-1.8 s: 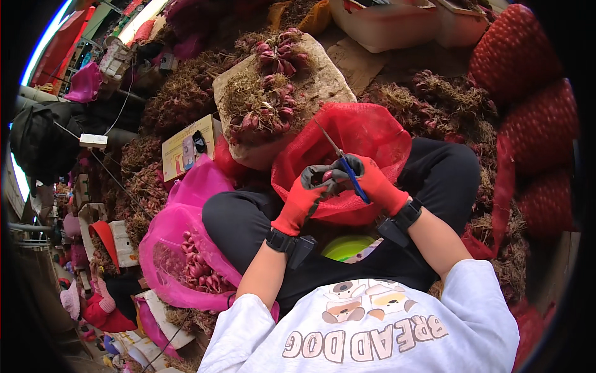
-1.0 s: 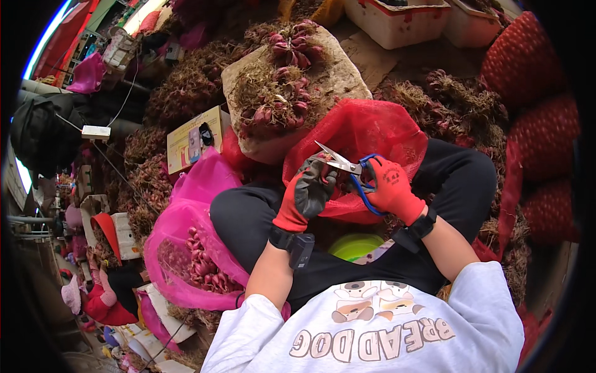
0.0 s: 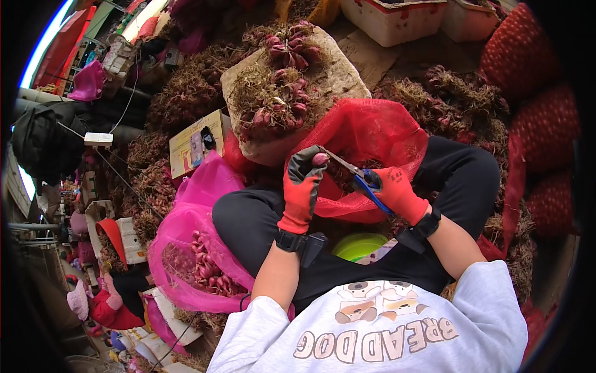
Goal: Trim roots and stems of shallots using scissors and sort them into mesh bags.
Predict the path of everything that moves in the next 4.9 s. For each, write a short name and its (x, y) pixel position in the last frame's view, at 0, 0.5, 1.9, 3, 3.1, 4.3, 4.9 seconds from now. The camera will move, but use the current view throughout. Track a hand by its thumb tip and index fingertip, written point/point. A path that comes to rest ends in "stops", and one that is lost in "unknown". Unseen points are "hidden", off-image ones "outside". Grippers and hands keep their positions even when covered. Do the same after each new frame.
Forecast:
blue-handled scissors: (359, 174) (356, 181) (369, 165) (326, 119) (318, 118) (313, 84) (300, 108)
bunch of shallots with tangled dry roots: (269, 101) (269, 101) (269, 101) (269, 98) (272, 98) (262, 83) (261, 83)
left hand: (321, 169)/(314, 147) (323, 170)/(316, 152) (186, 253)/(184, 240) (273, 130)/(249, 112) (277, 135)/(253, 113) (254, 108)/(224, 98) (263, 115)/(251, 115)
right hand: (358, 188)/(365, 183) (353, 197)/(360, 201) (370, 181)/(382, 166) (331, 134)/(342, 127) (322, 131)/(334, 128) (314, 95)/(319, 107) (303, 114)/(315, 124)

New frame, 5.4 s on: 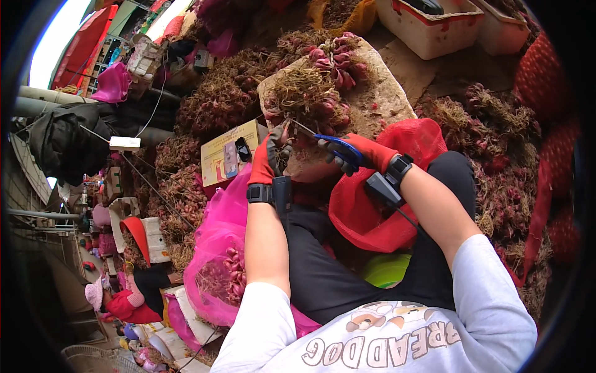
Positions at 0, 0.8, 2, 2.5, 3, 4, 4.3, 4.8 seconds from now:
blue-handled scissors: (324, 139) (397, 153) (401, 167) (390, 177) (404, 160) (409, 158) (423, 150) (420, 158)
purple shallot: (282, 143) (385, 194) (387, 192) (378, 187) (386, 178) (385, 181) (396, 170) (390, 178)
left hand: (275, 127)/(282, 128) (385, 209)/(389, 184) (371, 187)/(376, 184) (369, 182)/(371, 178) (374, 182)/(382, 174) (364, 178)/(368, 179) (372, 181)/(363, 168) (376, 186)/(375, 180)
right hand: (328, 145)/(319, 143) (397, 188)/(395, 185) (391, 188)/(391, 180) (386, 201)/(384, 184) (393, 187)/(389, 167) (395, 184)/(394, 166) (408, 169)/(409, 154) (403, 180)/(399, 164)

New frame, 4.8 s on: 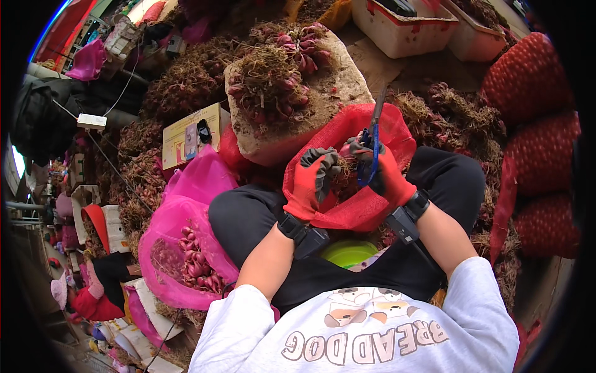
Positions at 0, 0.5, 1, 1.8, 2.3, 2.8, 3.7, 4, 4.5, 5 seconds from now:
blue-handled scissors: (375, 132) (375, 123) (359, 138) (357, 151) (359, 159) (359, 139) (353, 164) (350, 166) (356, 166) (369, 159)
purple shallot: (346, 152) (340, 146) (339, 159) (312, 137) (311, 145) (338, 159) (304, 146) (301, 147) (327, 155) (323, 146)
left hand: (332, 160)/(331, 154) (318, 151)/(320, 144) (337, 164)/(343, 162) (307, 147)/(316, 140) (310, 148)/(312, 143) (342, 167)/(333, 145) (290, 139)/(300, 141) (288, 143)/(296, 142) (318, 149)/(328, 142) (317, 147)/(320, 138)
right hand: (359, 152)/(355, 138) (360, 144)/(354, 137) (353, 160)/(351, 154) (360, 165)/(363, 156) (368, 172)/(368, 160) (350, 164)/(352, 153) (344, 192)/(356, 163) (343, 195)/(356, 164) (351, 189)/(362, 164) (364, 178)/(372, 168)

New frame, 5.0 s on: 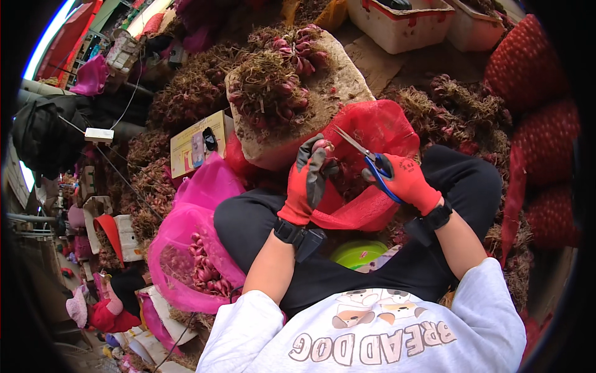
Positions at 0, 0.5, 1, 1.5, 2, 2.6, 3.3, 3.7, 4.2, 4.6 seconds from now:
blue-handled scissors: (370, 158) (361, 169) (363, 164) (365, 151) (373, 127) (359, 164) (366, 141) (365, 161) (366, 162) (380, 136)
purple shallot: (322, 147) (320, 149) (316, 145) (327, 145) (347, 162) (311, 141) (333, 150) (312, 141) (313, 143) (346, 160)
left hand: (317, 149)/(320, 140) (320, 154)/(317, 140) (316, 152)/(309, 134) (325, 148)/(327, 139) (344, 162)/(350, 154) (309, 147)/(310, 136) (328, 158)/(333, 146) (302, 148)/(308, 135) (306, 150)/(310, 136) (337, 168)/(340, 145)
right hand: (366, 177)/(374, 167) (364, 186)/(371, 176) (359, 186)/(364, 168) (364, 168)/(368, 164) (361, 155)/(357, 150) (363, 183)/(366, 167) (365, 165)/(368, 149) (369, 180)/(375, 161) (374, 183)/(378, 163) (373, 165)/(369, 162)

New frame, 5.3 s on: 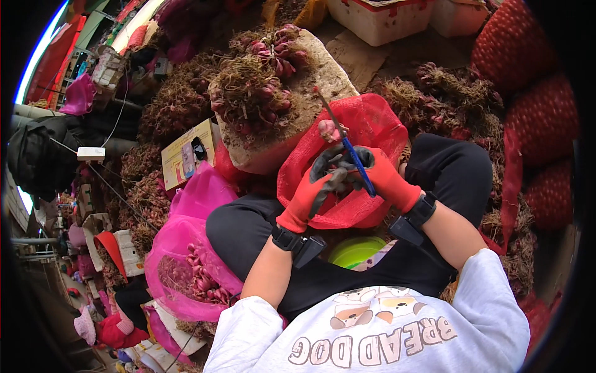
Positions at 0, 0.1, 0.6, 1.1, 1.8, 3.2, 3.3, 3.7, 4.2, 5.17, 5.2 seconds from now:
blue-handled scissors: (346, 142) (351, 135) (405, 102) (397, 114) (393, 170) (343, 139) (345, 132) (342, 139) (354, 126) (355, 163) (354, 163)
purple shallot: (329, 131) (324, 134) hidden hidden (312, 188) (332, 170) (332, 168) (334, 163) (318, 156) (304, 164) (304, 164)
left hand: (334, 164)/(341, 158) (324, 161)/(329, 161) (342, 171)/(335, 170) (330, 178)/(318, 167) (311, 167)/(312, 164) (337, 186)/(335, 151) (336, 183)/(333, 148) (335, 179)/(330, 146) (307, 156)/(319, 145) (317, 167)/(320, 160) (318, 167)/(322, 162)
right hand: (345, 170)/(343, 164) (353, 159)/(351, 155) (393, 126)/(384, 126) (393, 137)/(386, 137) (404, 177)/(415, 165) (344, 167)/(337, 158) (348, 165)/(339, 154) (345, 172)/(338, 158) (355, 145)/(350, 138) (361, 178)/(365, 158) (361, 179)/(365, 160)

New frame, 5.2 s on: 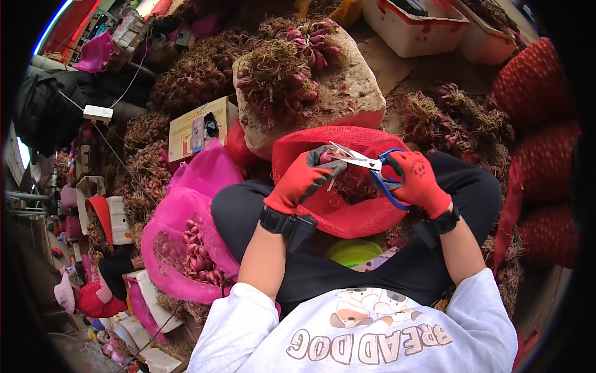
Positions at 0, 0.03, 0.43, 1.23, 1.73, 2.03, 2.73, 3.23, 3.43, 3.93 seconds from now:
blue-handled scissors: (375, 165) (375, 165) (379, 167) (380, 171) (382, 171) (381, 167) (377, 150) (363, 155) (362, 157) (374, 143)
purple shallot: (327, 158) (327, 158) (329, 161) (332, 164) (328, 167) (326, 155) (319, 159) (190, 238) hidden hidden
left hand: (339, 162)/(343, 157) (340, 163)/(345, 158) (339, 169)/(341, 162) (344, 174)/(345, 162) (342, 177)/(344, 166) (335, 162)/(333, 143) (332, 167)/(326, 141) (178, 232)/(202, 225) (171, 256)/(176, 248) (256, 131)/(258, 123)
right hand: (379, 181)/(386, 162) (379, 182)/(386, 164) (386, 184)/(390, 169) (387, 190)/(389, 172) (394, 186)/(397, 167) (381, 187)/(387, 170) (375, 165)/(372, 167) (365, 171)/(366, 171) (367, 176)/(368, 168) (386, 161)/(395, 141)

